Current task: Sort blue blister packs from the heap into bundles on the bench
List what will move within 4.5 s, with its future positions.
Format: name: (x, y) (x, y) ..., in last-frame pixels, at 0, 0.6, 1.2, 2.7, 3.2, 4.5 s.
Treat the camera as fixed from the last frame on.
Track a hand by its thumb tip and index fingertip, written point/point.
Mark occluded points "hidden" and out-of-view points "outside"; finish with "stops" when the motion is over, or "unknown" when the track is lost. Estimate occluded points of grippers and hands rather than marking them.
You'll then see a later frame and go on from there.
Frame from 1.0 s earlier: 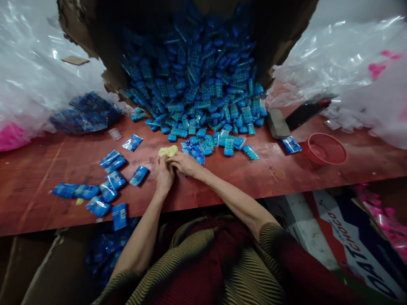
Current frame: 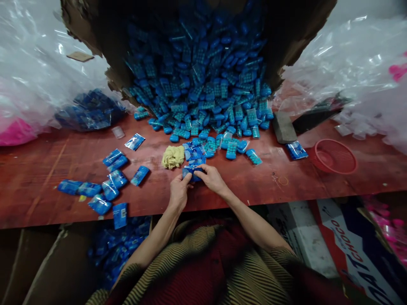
blue blister pack: (231, 149) (231, 149) (231, 149) (225, 157) (235, 158) (213, 182)
left hand: (193, 173)/(191, 174) (191, 177)/(187, 180) (195, 172)/(192, 173) (194, 176)/(195, 181) (198, 179)/(196, 185) (193, 177)/(193, 182)
right hand: (195, 171)/(193, 169) (198, 162)/(199, 172) (202, 165)/(201, 162) (227, 161)/(229, 154) (200, 175)/(199, 167) (218, 187)/(211, 181)

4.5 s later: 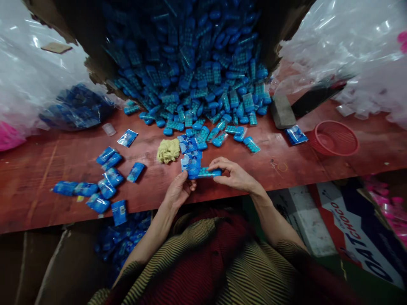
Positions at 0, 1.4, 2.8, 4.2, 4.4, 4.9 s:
crumpled yellow cloth: (168, 150) (168, 150) (170, 147) (182, 144) stops
blue printed sleeve: (193, 169) (193, 176) (117, 169) stops
blue blister pack: (209, 173) (197, 179) hidden hidden hidden hidden
left hand: (189, 170)/(190, 175) (195, 176)/(197, 170) (174, 155)/(164, 143) (189, 164)/(185, 151) (192, 175)/(187, 163) (174, 157)/(174, 147)
right hand: (215, 178)/(207, 173) (200, 191)/(193, 162) (195, 147)/(188, 143) (196, 152)/(191, 144) (194, 175)/(191, 163) (182, 158)/(181, 144)

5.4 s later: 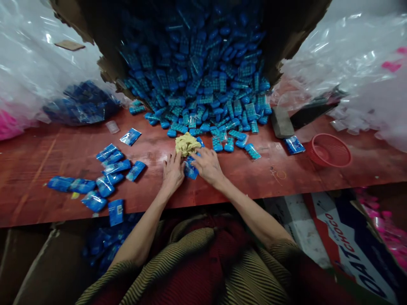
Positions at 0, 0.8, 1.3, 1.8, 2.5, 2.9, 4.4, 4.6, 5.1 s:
blue printed sleeve: (191, 171) (190, 171) (190, 177) (192, 172) (193, 174) (189, 177) (190, 179) (194, 180) (194, 183)
blue blister pack: (217, 144) (217, 144) (217, 144) (217, 144) (217, 144) (216, 152) (198, 186) stops
left hand: (184, 163)/(181, 151) (188, 179)/(185, 176) (192, 176)/(191, 179) (197, 173)/(195, 174) (190, 173)/(192, 178) (185, 175)/(187, 182) (192, 177)/(194, 178) (195, 181)/(198, 178) (196, 185)/(200, 181)
right hand: (192, 162)/(190, 154) (198, 175)/(193, 173) (194, 174)/(194, 179) (197, 171)/(199, 177) (204, 154)/(207, 158) (215, 157)/(214, 153) (199, 194)/(195, 185) (201, 192)/(198, 171) (201, 193)/(194, 170)

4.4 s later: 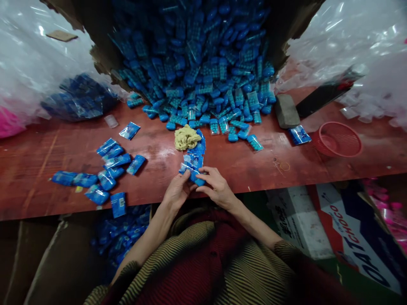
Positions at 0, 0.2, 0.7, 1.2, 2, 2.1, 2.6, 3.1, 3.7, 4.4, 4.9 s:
left hand: (191, 169)/(193, 171) (194, 174)/(197, 171) (195, 178)/(200, 173) (195, 176)/(198, 173) (196, 172)/(200, 174) (195, 171)/(196, 174) (192, 167)/(192, 171) (184, 167)/(187, 172) (191, 169)/(189, 172) (191, 169)/(189, 175) (193, 173)/(195, 171)
right hand: (198, 186)/(194, 178) (200, 184)/(198, 164) (200, 185)/(193, 162) (201, 180)/(195, 163) (200, 178)/(198, 161) (200, 179)/(198, 161) (199, 178)/(200, 162) (198, 181)/(200, 163) stops

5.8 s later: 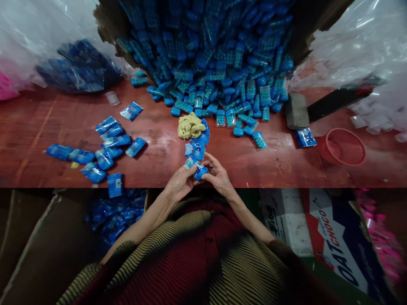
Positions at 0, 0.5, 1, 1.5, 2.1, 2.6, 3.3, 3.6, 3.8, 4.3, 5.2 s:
blue printed sleeve: (195, 169) (192, 168) (139, 152) (139, 157) stops
blue printed sleeve: (194, 150) (194, 150) (193, 150) (194, 151) (193, 149) (194, 149) (193, 149) (187, 152) (189, 152) (192, 150) (196, 160)
left hand: (199, 164)/(201, 161) (199, 168)/(198, 163) (156, 156)/(149, 144) (189, 157)/(181, 150) (180, 147)/(176, 137) (180, 156)/(178, 148) (184, 158)/(183, 155) (191, 157)/(190, 157) (191, 158)/(190, 158) (192, 157)/(190, 160) (191, 157)/(189, 163)
right hand: (200, 176)/(203, 152) (197, 175)/(197, 156) (199, 159)/(198, 148) (201, 159)/(197, 155) (197, 150)/(195, 136) (198, 137)/(198, 130) (200, 149)/(200, 150) (196, 157)/(193, 152) (194, 157)/(193, 158) (192, 155)/(194, 160) (215, 139)/(210, 142)

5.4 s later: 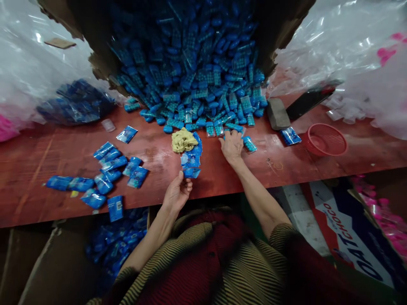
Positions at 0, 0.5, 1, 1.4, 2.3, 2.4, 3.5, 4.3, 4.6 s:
blue printed sleeve: (190, 172) (188, 168) (188, 170) (186, 170) (182, 170) (182, 170) (183, 174) (192, 177) (194, 179)
blue blister pack: (228, 134) (208, 168) (207, 171) (205, 169) (202, 173) (203, 173) (193, 180) (197, 181) (198, 184)
left hand: (185, 169)/(185, 175) (181, 169)/(184, 172) (181, 170)/(184, 173) (181, 169)/(182, 171) (177, 170)/(176, 176) (177, 169)/(176, 176) (186, 168)/(186, 170) (196, 177)/(197, 170) (198, 181)/(203, 173)
right hand: (222, 138)/(224, 135) (213, 167)/(207, 163) (209, 175)/(204, 168) (207, 173)/(203, 166) (205, 179)/(201, 170) (206, 178)/(203, 168) (196, 187)/(188, 177) (199, 190)/(197, 161) (200, 199)/(191, 165)

